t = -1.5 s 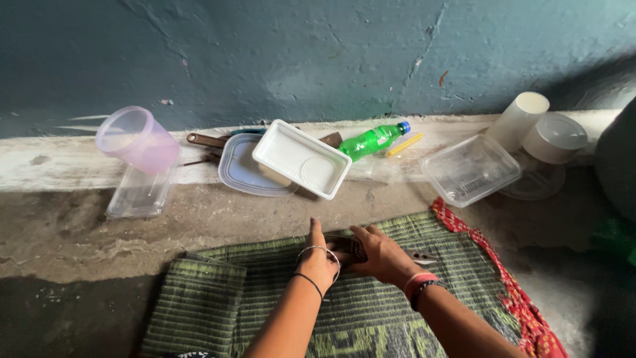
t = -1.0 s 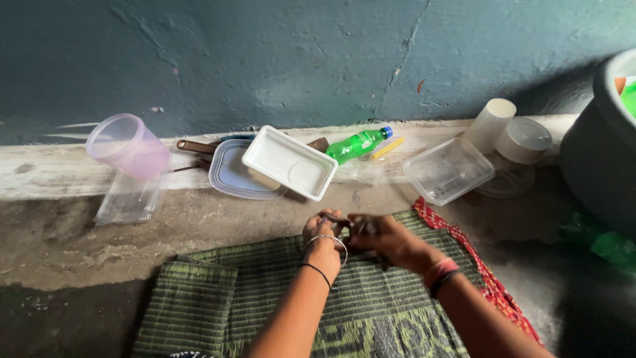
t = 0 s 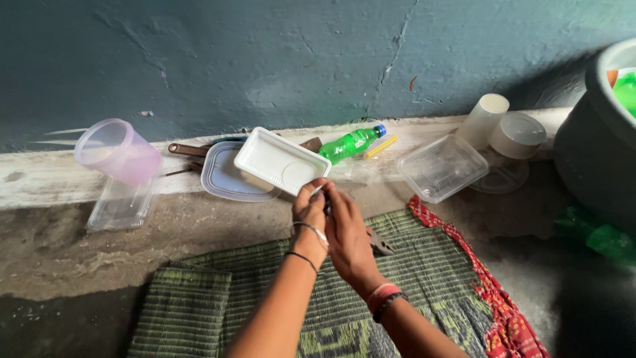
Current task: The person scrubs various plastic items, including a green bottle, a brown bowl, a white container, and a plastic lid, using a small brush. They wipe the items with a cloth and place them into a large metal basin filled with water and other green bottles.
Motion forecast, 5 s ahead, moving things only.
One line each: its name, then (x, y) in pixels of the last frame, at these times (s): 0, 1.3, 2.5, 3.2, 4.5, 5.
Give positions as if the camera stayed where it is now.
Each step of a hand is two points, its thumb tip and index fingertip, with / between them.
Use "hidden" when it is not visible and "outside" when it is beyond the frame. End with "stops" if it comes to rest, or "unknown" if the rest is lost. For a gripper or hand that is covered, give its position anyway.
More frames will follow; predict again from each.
pliers with pinkish-brown handles: (371, 237) (347, 233) (340, 231) (361, 240) (344, 234) (342, 237)
small dark rag: (329, 209) (383, 238) (346, 232) (312, 224) (376, 240) (359, 243)
left hand: (322, 193)/(324, 183) (301, 210)/(300, 201) (300, 213)/(301, 205) (302, 214)/(305, 206) (262, 206)/(304, 198) (301, 215)/(305, 205)
right hand: (332, 221)/(334, 192) (391, 254)/(383, 227) (370, 248)/(357, 217) (332, 230)/(322, 203) (392, 257)/(381, 228) (378, 261)/(361, 227)

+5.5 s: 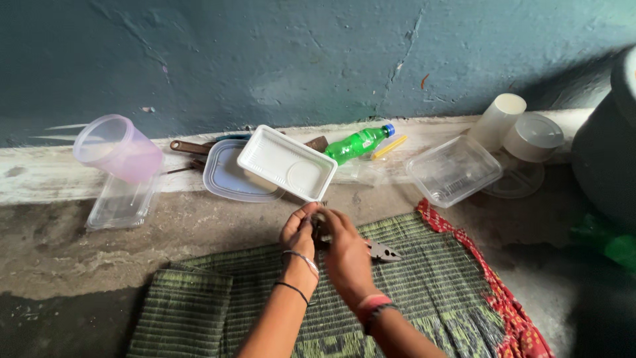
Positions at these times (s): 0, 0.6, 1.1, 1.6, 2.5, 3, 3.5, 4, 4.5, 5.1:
pliers with pinkish-brown handles: (370, 247) (365, 246) (359, 238) (348, 242) (349, 244) (344, 235) (353, 236) (348, 236) (353, 235) (355, 236)
small dark rag: (319, 228) (319, 228) (333, 226) (362, 244) (366, 241) (346, 235) (368, 232) (364, 229) (370, 231) (388, 232)
left hand: (310, 219)/(314, 207) (285, 210)/(310, 204) (275, 205)/(307, 199) (298, 203)/(314, 209) (303, 225)/(313, 225) (290, 214)/(311, 208) (307, 219)/(313, 209) stops
right hand: (336, 241)/(327, 213) (343, 248)/(329, 215) (350, 246)/(335, 222) (364, 255)/(363, 238) (378, 249)/(367, 224) (361, 264)/(342, 234) (384, 254)/(370, 227) (371, 235)/(366, 225) (373, 238)/(373, 226) (394, 240)/(387, 225)

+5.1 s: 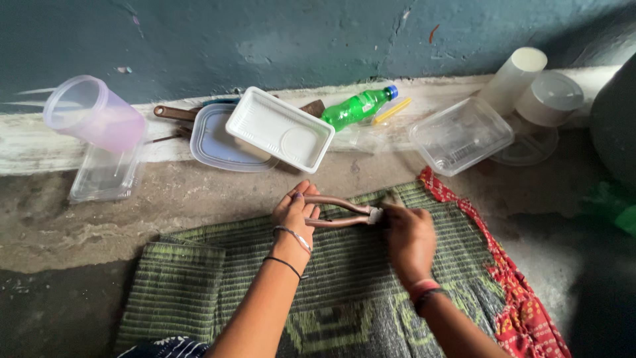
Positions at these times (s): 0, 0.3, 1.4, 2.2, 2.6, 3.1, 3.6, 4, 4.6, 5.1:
pliers with pinkish-brown handles: (353, 212) (358, 213) (356, 213) (345, 211) (369, 222) (349, 218) (359, 217) (350, 220) (363, 222) (363, 224)
small dark rag: (389, 210) (329, 201) (311, 203) (356, 214) (319, 207) (370, 206) (325, 215) (370, 213) (307, 199) (304, 201)
left hand: (299, 193)/(306, 183) (304, 196)/(310, 186) (256, 189)/(309, 180) (293, 188)/(303, 185) (289, 191)/(300, 193) (288, 193)/(300, 194) (311, 207)/(307, 192) (317, 206)/(311, 197) (308, 195)/(317, 199) (302, 191)/(317, 190)
right hand: (395, 218)/(388, 202) (335, 211)/(328, 194) (313, 237)/(308, 222) (356, 216)/(359, 199) (332, 219)/(321, 194) (378, 247)/(366, 205) (349, 249)/(333, 216) (383, 231)/(375, 210) (321, 227)/(312, 191) (324, 226)/(317, 188)

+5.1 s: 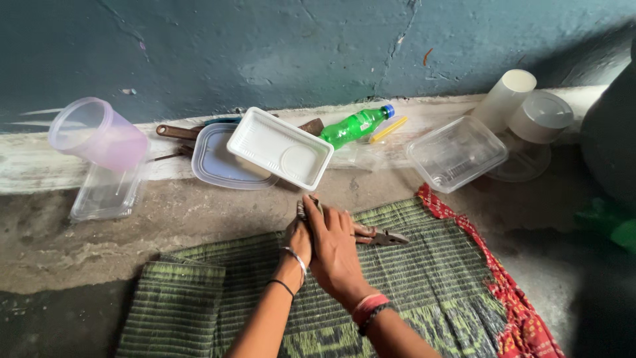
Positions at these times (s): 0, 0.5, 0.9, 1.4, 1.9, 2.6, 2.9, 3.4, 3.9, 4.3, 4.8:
pliers with pinkish-brown handles: (362, 235) (351, 233) (351, 230) (459, 216) outside outside outside outside hidden hidden hidden
small dark rag: (304, 212) (339, 226) (379, 224) (523, 222) outside outside outside (613, 235) (353, 185) (287, 203) (321, 186)
white rectangular plastic tray: (280, 148) (280, 148) (280, 148) (280, 148) (280, 148) (280, 148) (280, 148) (280, 148) (280, 148) (280, 148) (297, 177)
left hand: (302, 203)/(317, 202) (308, 216)/(315, 218) (297, 218)/(309, 223) (401, 184)/(409, 197) outside outside outside (535, 253)/(540, 182) (334, 209)/(332, 163) (262, 226)/(249, 182) (283, 195)/(285, 149)
right hand: (324, 236)/(317, 200) (349, 246)/(349, 206) (393, 236)/(391, 205) (515, 217)/(509, 211) outside outside outside (617, 261)/outside (373, 202)/(374, 153) (297, 211)/(292, 205) (317, 188)/(320, 185)

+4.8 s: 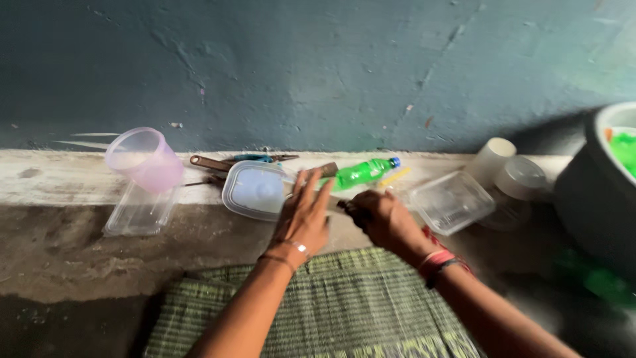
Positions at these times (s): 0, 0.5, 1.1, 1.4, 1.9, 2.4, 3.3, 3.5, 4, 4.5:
small dark rag: (356, 212) (469, 230) (379, 246) (374, 235) (351, 234) (357, 234) (402, 263) (375, 227) (386, 222) (398, 223)
white rectangular plastic tray: (333, 204) (399, 246) (383, 276) (370, 278) (378, 257) (378, 255) (372, 269) (383, 261) (364, 261) (370, 258)
left hand: (323, 217)/(330, 179) (409, 266)/(389, 239) (387, 278)/(380, 263) (373, 262)/(367, 253) (374, 265)/(369, 251) (369, 255)/(363, 248) (361, 290)/(358, 271) (354, 284)/(346, 261) (348, 278)/(345, 272) (349, 277)/(347, 269)
right hand: (353, 213)/(354, 211) (492, 200)/(479, 194) (381, 254)/(376, 239) (370, 241)/(366, 222) (357, 252)/(355, 225) (363, 253)/(363, 224) (396, 230)/(389, 247) (374, 227)/(379, 237) (383, 227)/(382, 220) (395, 219)/(395, 214)

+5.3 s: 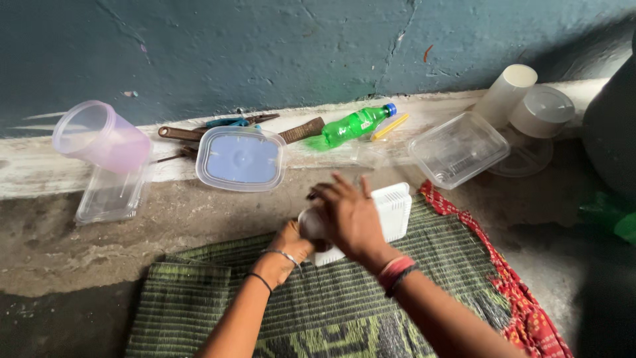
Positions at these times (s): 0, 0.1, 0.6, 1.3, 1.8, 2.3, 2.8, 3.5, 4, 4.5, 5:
small dark rag: (317, 197) (347, 189) (352, 190) (389, 191) (380, 193) (365, 198) (346, 198) (402, 182) (368, 205) (430, 193) (371, 190)
white rectangular plastic tray: (366, 222) (353, 225) (350, 230) (348, 226) (346, 229) (344, 227) (342, 225) (369, 227) (404, 237) (403, 222) (406, 206)
left hand: (329, 246)/(326, 235) (329, 246)/(329, 238) (332, 251)/(330, 243) (295, 206)/(314, 196) (294, 206)/(313, 197) (292, 205)/(310, 195) (289, 202)/(314, 193) (318, 183)/(333, 207) (374, 208)/(375, 208) (382, 222)/(390, 215) (372, 205)/(377, 194)
right hand: (332, 208)/(326, 192) (349, 197)/(342, 187) (353, 193)/(352, 187) (378, 194)/(404, 174) (371, 198)/(394, 174) (362, 204)/(385, 181) (342, 207)/(361, 179) (404, 177)/(403, 194) (364, 205)/(387, 201) (441, 182)/(430, 199) (380, 204)/(387, 191)

